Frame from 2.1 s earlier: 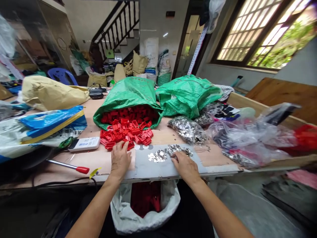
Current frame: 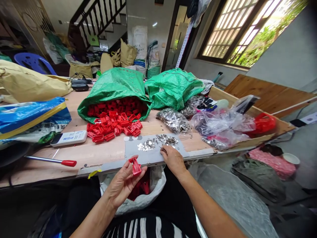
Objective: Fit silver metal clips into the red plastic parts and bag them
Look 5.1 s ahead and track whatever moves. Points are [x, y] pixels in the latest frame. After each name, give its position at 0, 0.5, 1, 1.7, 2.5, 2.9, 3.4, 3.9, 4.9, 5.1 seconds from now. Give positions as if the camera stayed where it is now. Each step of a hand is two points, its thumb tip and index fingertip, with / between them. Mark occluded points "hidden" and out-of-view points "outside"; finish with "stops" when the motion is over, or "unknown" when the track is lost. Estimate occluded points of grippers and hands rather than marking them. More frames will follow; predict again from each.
red plastic part: [135, 165] [138, 165] [140, 169] [140, 170] [140, 173] [142, 175] [132, 167] [129, 165] [135, 163] [137, 165]
small yellow-handled metal pick: hidden [163, 158] [152, 166] [156, 165] [151, 165] [151, 168] hidden hidden [148, 166] [149, 167]
left hand: [133, 164]/[135, 158] [142, 170]/[137, 160] [144, 175]/[142, 162] [143, 175]/[141, 163] [142, 177]/[141, 166] [144, 179]/[145, 167] [136, 170]/[132, 163] [134, 167]/[130, 160] [137, 166]/[136, 152] [138, 168]/[138, 154]
right hand: [162, 151]/[161, 151] [156, 157]/[156, 157] [147, 167]/[145, 168] [148, 167]/[150, 169] [145, 170]/[149, 171] [143, 174]/[147, 171] [150, 152]/[149, 152] [146, 149]/[145, 149] [143, 171]/[141, 170] [143, 173]/[143, 168]

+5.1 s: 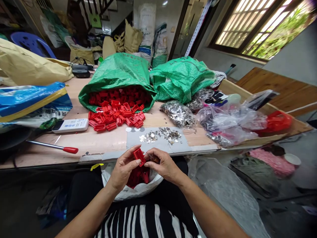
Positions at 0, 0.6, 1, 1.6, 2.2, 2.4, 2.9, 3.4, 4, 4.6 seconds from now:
red plastic part: [139, 156] [137, 152] [137, 150] [138, 149] [137, 150] [138, 149] [138, 151] [139, 150] [134, 155] [136, 157]
small yellow-handled metal pick: [151, 159] [149, 153] [148, 154] [149, 153] hidden hidden hidden hidden hidden hidden
left hand: [141, 160]/[140, 145] [140, 157]/[140, 146] [138, 153]/[142, 146] [140, 154]/[142, 146] [139, 153]/[142, 147] [139, 153]/[141, 147] [138, 155]/[142, 148] [137, 154]/[144, 146] [135, 151]/[133, 152] [132, 152]/[137, 152]
right hand: [144, 164]/[145, 159] [149, 154]/[144, 150] [148, 156]/[144, 153] [149, 155]/[144, 153] [147, 156]/[142, 155] [146, 155]/[142, 154] [146, 156]/[143, 155] [146, 153]/[141, 154] [149, 155]/[144, 148] [143, 160]/[138, 154]

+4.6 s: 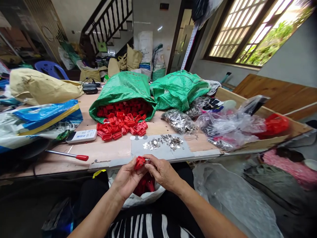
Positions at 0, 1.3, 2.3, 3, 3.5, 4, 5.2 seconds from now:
heap of red plastic parts: [122, 128] [122, 126] [121, 137] [119, 140] [114, 143] stops
left hand: [137, 158]/[141, 157] [128, 144]/[125, 136] [118, 138]/[113, 132] [118, 139]/[115, 134] [125, 141]/[127, 138] [128, 150]/[129, 144] [139, 169]/[136, 159]
right hand: [146, 165]/[141, 159] [146, 138]/[145, 122] [138, 144]/[133, 128] [138, 147]/[133, 133] [129, 155]/[125, 143] [145, 142]/[144, 139] [156, 148]/[156, 149]

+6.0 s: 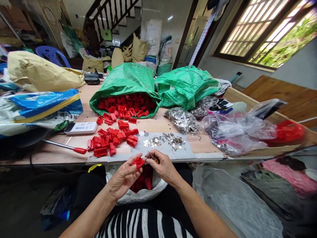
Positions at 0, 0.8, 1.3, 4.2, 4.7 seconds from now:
small yellow-handled metal pick: [153, 159] [155, 163] [152, 168] hidden hidden
left hand: [138, 164]/[140, 154] [138, 156]/[142, 152] [142, 159]/[145, 152] unknown
right hand: [147, 159]/[146, 160] [149, 164]/[148, 166] [148, 170]/[145, 171] [211, 143]/[209, 144] [171, 149]/[169, 149]

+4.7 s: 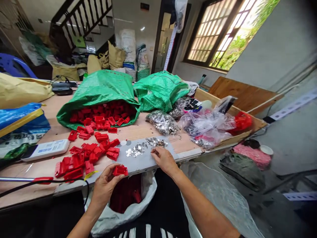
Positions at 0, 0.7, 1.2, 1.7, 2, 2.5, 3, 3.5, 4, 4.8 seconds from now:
red plastic part: [120, 171] [120, 168] [120, 166] [120, 169] [119, 170] [121, 164] [123, 158] [126, 166] [125, 169] [123, 170]
small yellow-handled metal pick: hidden hidden hidden hidden hidden [151, 145] [146, 155] [138, 162] [137, 165] [137, 165]
left hand: [123, 173]/[120, 166] [123, 172]/[122, 164] [122, 170]/[123, 161] [122, 172]/[121, 164] [121, 173]/[119, 165] [129, 158]/[136, 153] [126, 161]/[124, 154] [126, 170]/[127, 161] [127, 172]/[125, 163] [124, 174]/[123, 165]
right hand: [154, 154]/[152, 154] [137, 164]/[135, 165] [138, 162]/[133, 159] [151, 146]/[151, 146] [148, 145]/[147, 144] [149, 146]/[146, 145] [139, 156]/[138, 156] [132, 164]/[131, 165] [133, 166]/[129, 168] [132, 167]/[133, 171]

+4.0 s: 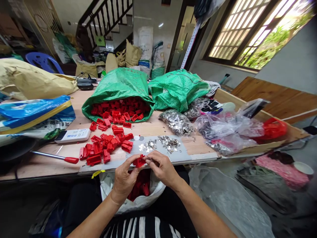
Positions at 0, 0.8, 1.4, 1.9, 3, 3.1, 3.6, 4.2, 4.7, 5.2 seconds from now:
red plastic part: [140, 161] [138, 163] [138, 164] [138, 164] [141, 176] [140, 177] [136, 173] [129, 165] stops
small yellow-handled metal pick: [151, 159] [151, 160] [151, 160] [151, 160] [152, 169] [152, 170] [149, 168] hidden hidden hidden
left hand: [141, 165]/[140, 156] [138, 166]/[138, 158] [139, 168]/[138, 159] [139, 168]/[138, 159] [142, 179]/[143, 169] [142, 181]/[143, 171] [135, 176]/[133, 168] [128, 167]/[127, 161] stops
right hand: [147, 160]/[143, 161] [146, 161]/[147, 164] [145, 162]/[147, 166] [146, 162]/[147, 165] [145, 175]/[148, 171] [145, 177]/[148, 171] [144, 171]/[145, 168] [155, 150]/[155, 150] [155, 150]/[154, 151] [150, 151]/[149, 150]

